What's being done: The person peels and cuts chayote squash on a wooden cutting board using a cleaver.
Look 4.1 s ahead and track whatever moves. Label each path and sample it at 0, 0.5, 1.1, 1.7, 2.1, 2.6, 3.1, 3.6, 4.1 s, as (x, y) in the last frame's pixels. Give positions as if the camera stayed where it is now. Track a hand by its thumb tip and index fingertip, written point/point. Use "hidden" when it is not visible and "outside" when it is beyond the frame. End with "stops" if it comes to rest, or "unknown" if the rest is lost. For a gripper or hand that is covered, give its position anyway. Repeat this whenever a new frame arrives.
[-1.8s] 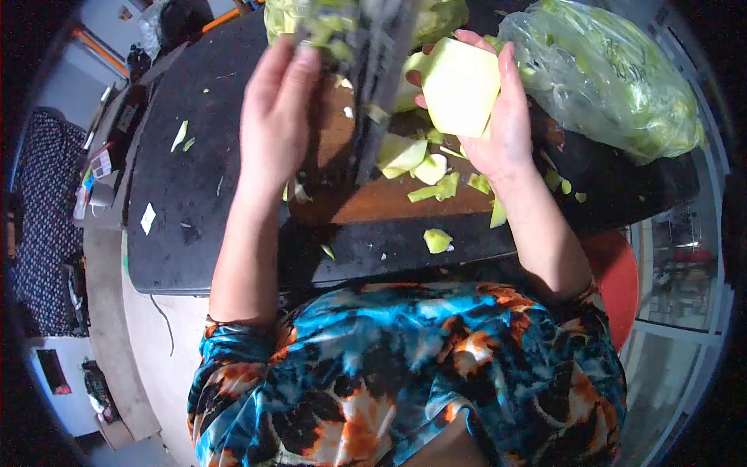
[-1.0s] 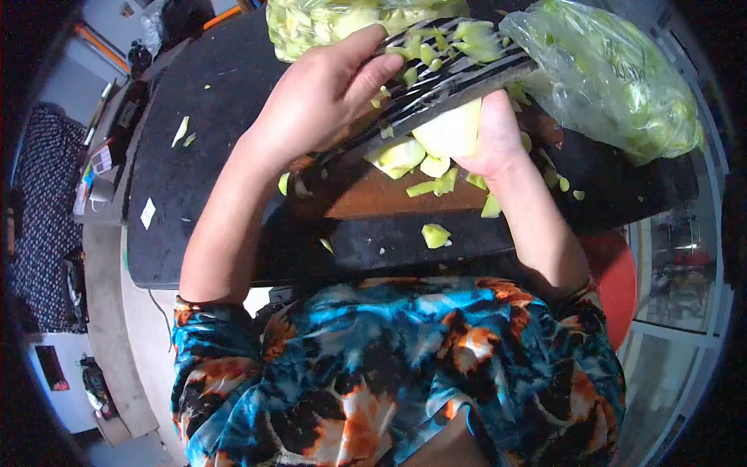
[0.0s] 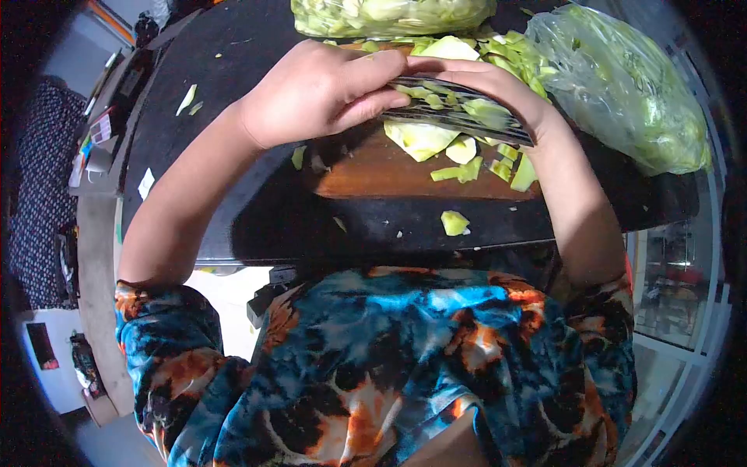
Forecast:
cleaver with striped blade and wooden handle: (446, 110) (443, 123) (445, 127) (333, 18) (587, 111) (619, 144) (620, 143) (609, 142) (589, 122)
peeled pale green chayote: (460, 105) (446, 100) (542, 61) hidden hidden hidden hidden hidden hidden
partly peeled pale green chayote: (449, 50) (449, 50) (449, 50) (449, 50) (449, 50) (449, 50) (449, 50) (449, 50) (491, 83)
broad flat chayote slice: (420, 139) (420, 139) (420, 139) (420, 139) (420, 139) (442, 140) outside hidden hidden
left hand: (393, 104)/(379, 77) (401, 121)/(411, 95) (398, 135)/(403, 107) outside/(296, 3) (550, 81)/(565, 132) (427, 154)/(446, 119) outside outside (490, 116)/(493, 65)
right hand: (434, 75)/(398, 71) (425, 76)/(399, 68) (551, 60)/(539, 28) (660, 274)/(672, 259) (556, 131)/(488, 145) (606, 164)/(579, 152) (611, 163)/(578, 155) (612, 163)/(590, 154) (619, 166)/(616, 144)

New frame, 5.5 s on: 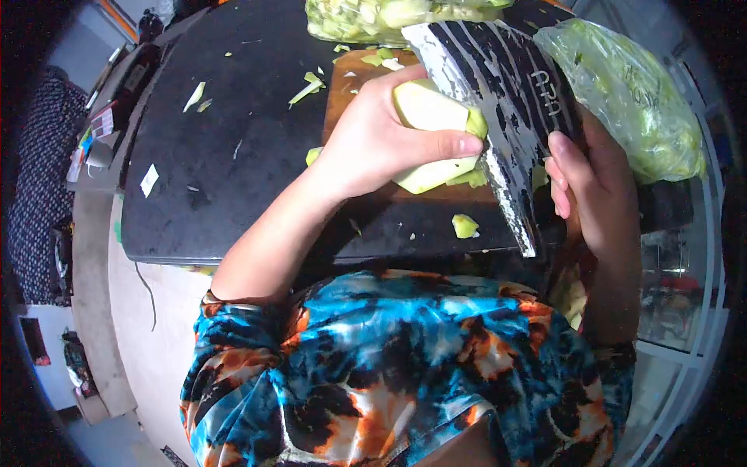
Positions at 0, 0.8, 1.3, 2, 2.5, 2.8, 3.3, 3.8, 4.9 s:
cleaver with striped blade and wooden handle: (504, 105) (490, 115) (490, 121) (469, 107) (497, 76) (484, 42) (497, 44) (510, 10) (500, 35)
partly peeled pale green chayote: (437, 134) (429, 142) (428, 143) (452, 154) (392, 83) (415, 50) (546, 67) (539, 70) (547, 99)
left hand: (477, 154)/(465, 102) (469, 154)/(464, 117) (467, 151)/(465, 115) (492, 153)/(485, 132) (382, 46)/(396, 45) (446, 35)/outside (445, 90)/(456, 57) (522, 126)/(481, 43) (482, 14)/(467, 18)
right hand: (554, 134)/(540, 130) (533, 121)/(516, 111) (533, 117)/(521, 123) (519, 117)/(508, 133) (521, 92)/(515, 50) (500, 65)/(480, 42) (549, 57)/(517, 46) (545, 70)/(503, 49) (553, 95)/(523, 69)

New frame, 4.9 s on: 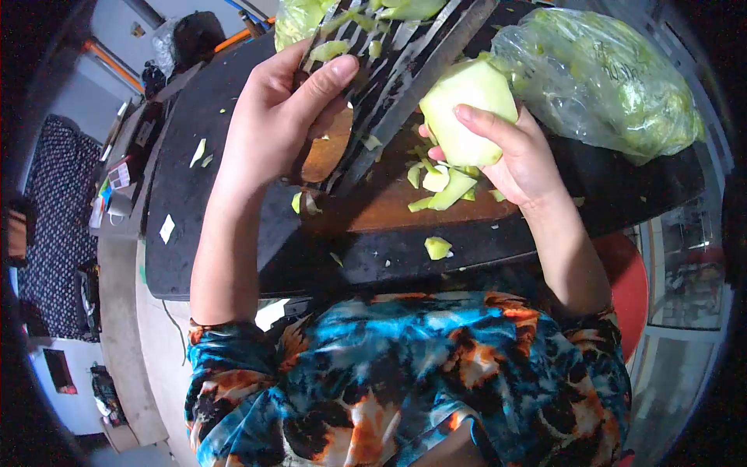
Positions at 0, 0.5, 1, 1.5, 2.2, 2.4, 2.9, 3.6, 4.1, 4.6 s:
cleaver with striped blade and wooden handle: (391, 70) (387, 68) (399, 83) (396, 97) (403, 101) (404, 101) (400, 109) (418, 107) (439, 126) (382, 103)
partly peeled pale green chayote: (469, 112) (469, 118) (470, 130) (467, 142) (462, 151) (464, 146) (456, 151) (461, 133) (464, 120) (464, 113)
left hand: (354, 64)/(358, 66) (344, 59)/(348, 71) (361, 73)/(355, 86) (366, 89)/(359, 103) (376, 99)/(368, 112) (382, 94)/(374, 109) (374, 101)/(373, 116) (394, 105)/(392, 126) (400, 113)/(412, 114) (343, 67)/(352, 81)
right hand: (463, 108)/(439, 89) (460, 118)/(437, 94) (457, 131)/(439, 109) (447, 149)/(440, 126) (434, 155)/(429, 134) (438, 144)/(432, 126) (432, 145)/(424, 128) unknown

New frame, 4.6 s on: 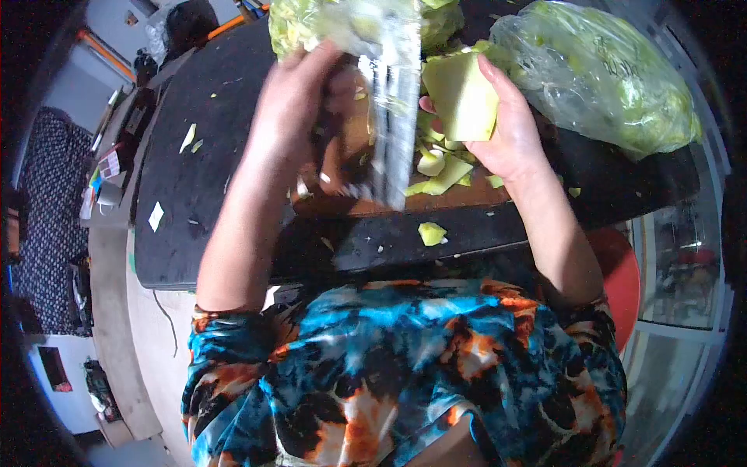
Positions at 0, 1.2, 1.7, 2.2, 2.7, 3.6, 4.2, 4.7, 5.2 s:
cleaver with striped blade and wooden handle: (379, 82) (418, 77) (399, 81) (407, 89) (432, 97) (454, 95) (410, 65) (369, 46) (349, 66)
partly peeled pale green chayote: (462, 96) (528, 88) (513, 95) (513, 95) (520, 92) (536, 86) (527, 60) (397, 115) (403, 129)
left hand: (340, 44)/(348, 59) (378, 71)/(356, 76) (365, 80)/(343, 76) (380, 85)/(365, 96) (407, 90)/(398, 99) (417, 88)/(411, 108) (362, 69)/(368, 76) (350, 73)/(368, 71) (402, 122)/(389, 100)
right hand: (488, 57)/(444, 63) (601, 62)/(526, 20) (529, 50)/(496, 39) (510, 45)/(501, 30) (548, 44)/(529, 15) (598, 30)/outside (575, 30)/(527, 10) (444, 70)/(403, 73) (477, 77)/(411, 82)

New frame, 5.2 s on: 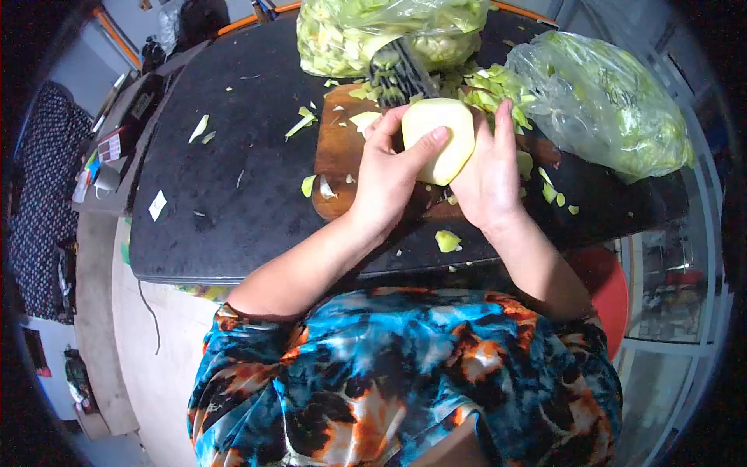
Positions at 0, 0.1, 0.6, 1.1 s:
cleaver with striped blade and wooden handle: (399, 77) (399, 77) (387, 128) (470, 84)
partly peeled pale green chayote: (439, 140) (426, 129) (323, 86) (348, 85)
left hand: (439, 133)/(426, 112) (428, 122)/(415, 109) (296, 73)/(318, 64) (363, 90)/(340, 45)
right hand: (510, 101)/(450, 98) (508, 100)/(446, 102) (440, 181)/(449, 122) (522, 104)/(512, 94)

